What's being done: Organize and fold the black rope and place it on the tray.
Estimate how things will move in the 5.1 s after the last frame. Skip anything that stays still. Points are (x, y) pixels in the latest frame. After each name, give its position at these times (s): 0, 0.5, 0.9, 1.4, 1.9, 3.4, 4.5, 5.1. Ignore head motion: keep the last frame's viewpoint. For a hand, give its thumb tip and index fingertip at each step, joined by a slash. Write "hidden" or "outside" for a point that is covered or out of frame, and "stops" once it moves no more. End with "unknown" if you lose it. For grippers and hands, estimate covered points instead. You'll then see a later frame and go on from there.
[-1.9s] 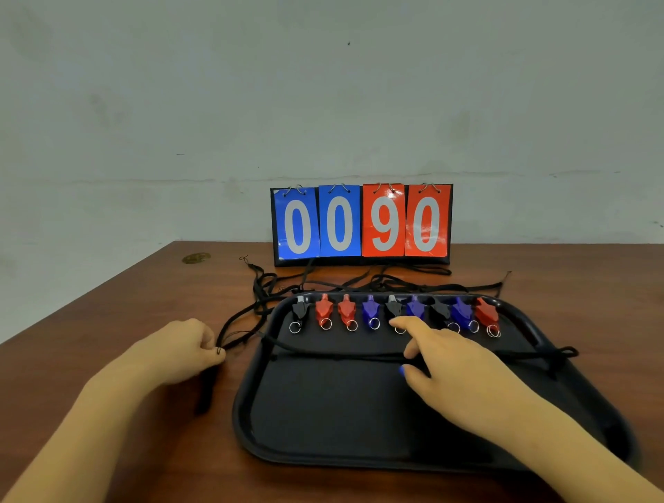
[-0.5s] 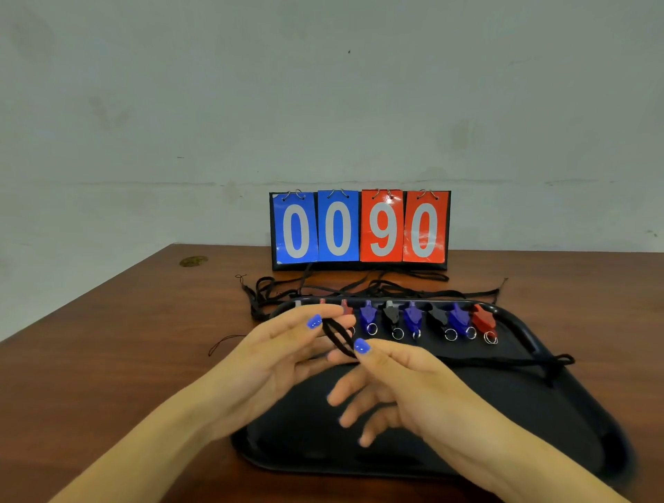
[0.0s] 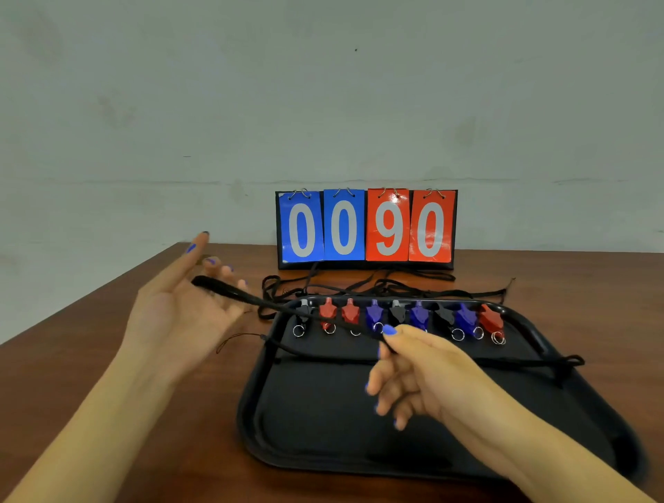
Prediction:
black lanyard cord: (301, 312) (332, 301) (362, 282) (406, 283) (408, 351) (395, 357) hidden hidden
black lanyard cord: (274, 287) (274, 287) (274, 287) (274, 287) (274, 287) (274, 287) (274, 283) (223, 228)
right hand: (378, 327)/(374, 359) (443, 288)/(439, 304) (520, 268)/(522, 281) (573, 268)/(567, 280) (571, 330)/(582, 349) (480, 297)/(471, 298) (294, 283)/(309, 284) (223, 202)/(205, 200)

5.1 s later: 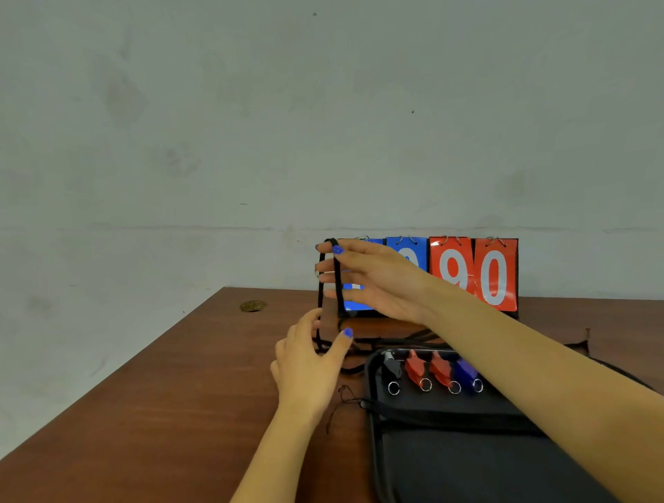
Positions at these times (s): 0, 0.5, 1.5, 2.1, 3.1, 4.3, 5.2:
black lanyard cord: (337, 280) (361, 312) (399, 376) (415, 379) (420, 356) (391, 265) (512, 353)
left hand: (345, 323)/(322, 300) (363, 332)/(369, 334) (434, 358)/(437, 417) (462, 387)/(461, 378) (377, 309)/(400, 306) (299, 299)/(307, 291) (362, 345)/(376, 345)
right hand: (330, 253)/(316, 252) (381, 288)/(367, 287) (431, 375)/(424, 386) (447, 358)/(447, 369) (429, 378)/(418, 378) (389, 246)/(379, 238) outside

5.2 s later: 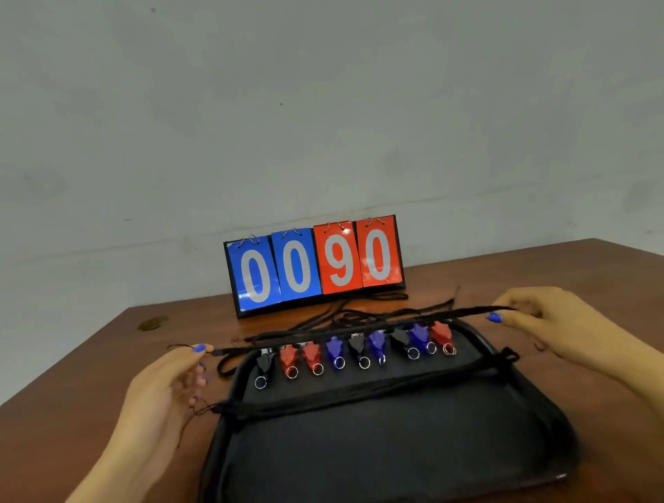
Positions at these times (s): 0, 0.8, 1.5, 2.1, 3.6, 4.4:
black lanyard cord: (358, 328) (363, 387) (361, 386) (361, 386) hidden hidden
black lanyard cord: (337, 306) (337, 306) (337, 306) (337, 306) (333, 315) (286, 327)
left hand: (203, 352)/(216, 349) (213, 389)/(197, 416) (199, 393)/(200, 394) (193, 342)/(198, 355) (170, 345)/(178, 358) (228, 366)/(240, 367)
right hand: (489, 316)/(491, 323) (503, 333)/(533, 360) (491, 331)/(529, 351) (360, 336)/(379, 356) (270, 334)/(268, 335) (230, 345)/(233, 342)

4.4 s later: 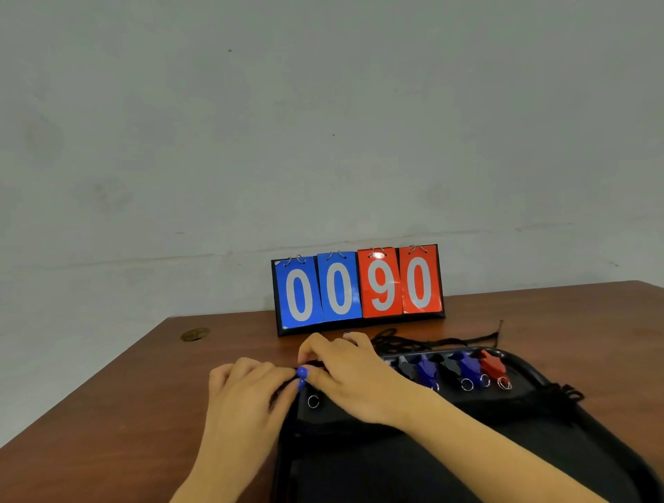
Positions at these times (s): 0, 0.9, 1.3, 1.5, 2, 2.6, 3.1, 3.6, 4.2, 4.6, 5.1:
black lanyard cord: (337, 347) (352, 324) (389, 299) (400, 307) (413, 336) (404, 401) (405, 415) (410, 417) (410, 417) hidden hidden
black lanyard cord: hidden hidden hidden hidden hidden (326, 358) (326, 358) (326, 358) (326, 358) (326, 358) (288, 388)
left hand: (296, 381)/(301, 383) (290, 371)/(301, 360) (287, 369)/(308, 351) (292, 370)/(312, 353) (289, 389)/(307, 388) (284, 403)/(294, 408) (282, 414)/(291, 420) (280, 402)/(291, 411) (246, 373)/(260, 367) (256, 393)/(279, 372) (264, 395)/(269, 397)
right hand: (298, 360)/(297, 357) (354, 303)/(374, 313) (423, 252)/(460, 272) (451, 250)/(488, 273) (495, 266)/(535, 290) (525, 352)/(561, 376) (530, 368)/(569, 383) (520, 353)/(551, 372) (471, 390)/(480, 401) (455, 392)/(440, 380) (451, 401)/(432, 390)

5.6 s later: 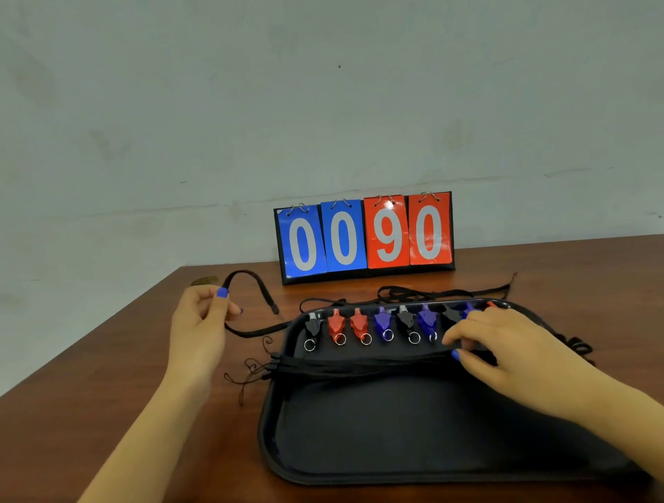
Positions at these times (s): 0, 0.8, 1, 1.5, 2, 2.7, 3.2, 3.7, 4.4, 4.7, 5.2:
black lanyard cord: (254, 332) (375, 349) (373, 330) (385, 342) (424, 288) (424, 328) (426, 358) (429, 364) (434, 363) hidden hidden
left hand: (223, 290)/(232, 289) (364, 355)/(370, 332) (372, 352)/(378, 366) (389, 380)/(392, 380) (303, 326)/(320, 328) (289, 334)/(299, 346) (287, 351)/(297, 357) (272, 350)/(283, 361) (316, 368)/(337, 373) (307, 355)/(323, 354) (293, 357)/(301, 369)
right hand: (445, 350)/(426, 336) (392, 378)/(378, 389) (403, 360)/(390, 365) (416, 354)/(409, 371) (534, 241)/(519, 258) (558, 301)/(547, 307) (562, 343)/(567, 352) (564, 321)/(574, 338) (514, 295)/(517, 307) (448, 292)/(441, 297) (350, 282)/(340, 284)

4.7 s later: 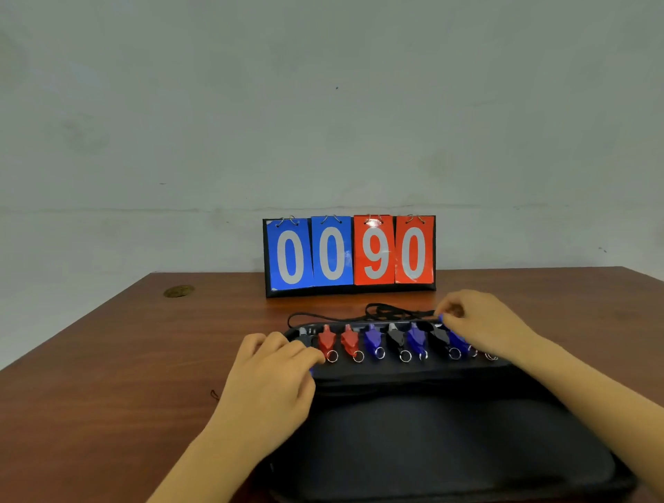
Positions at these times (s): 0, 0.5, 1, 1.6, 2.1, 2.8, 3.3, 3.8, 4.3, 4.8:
black lanyard cord: (389, 315) (389, 315) (396, 311) (330, 310) (282, 312) (313, 262) (354, 259) (331, 270) (366, 308) (381, 417)
left hand: (306, 372)/(320, 372) (290, 374)/(295, 387) (256, 330)/(262, 344) (262, 313)/(242, 284) (232, 297)/(239, 289) (183, 315)/(189, 302) (184, 325)/(185, 312) (195, 321)/(197, 311) (227, 328)/(239, 322) (363, 372)/(373, 330)
right hand: (439, 312)/(432, 316) (341, 298)/(331, 298) (288, 313)/(299, 320) (260, 269)/(254, 281) (254, 333)/(239, 296) (311, 262)/(314, 262) (372, 250)/(373, 251) (375, 253)/(367, 253) (414, 242)/(393, 236) (392, 358)/(377, 348)

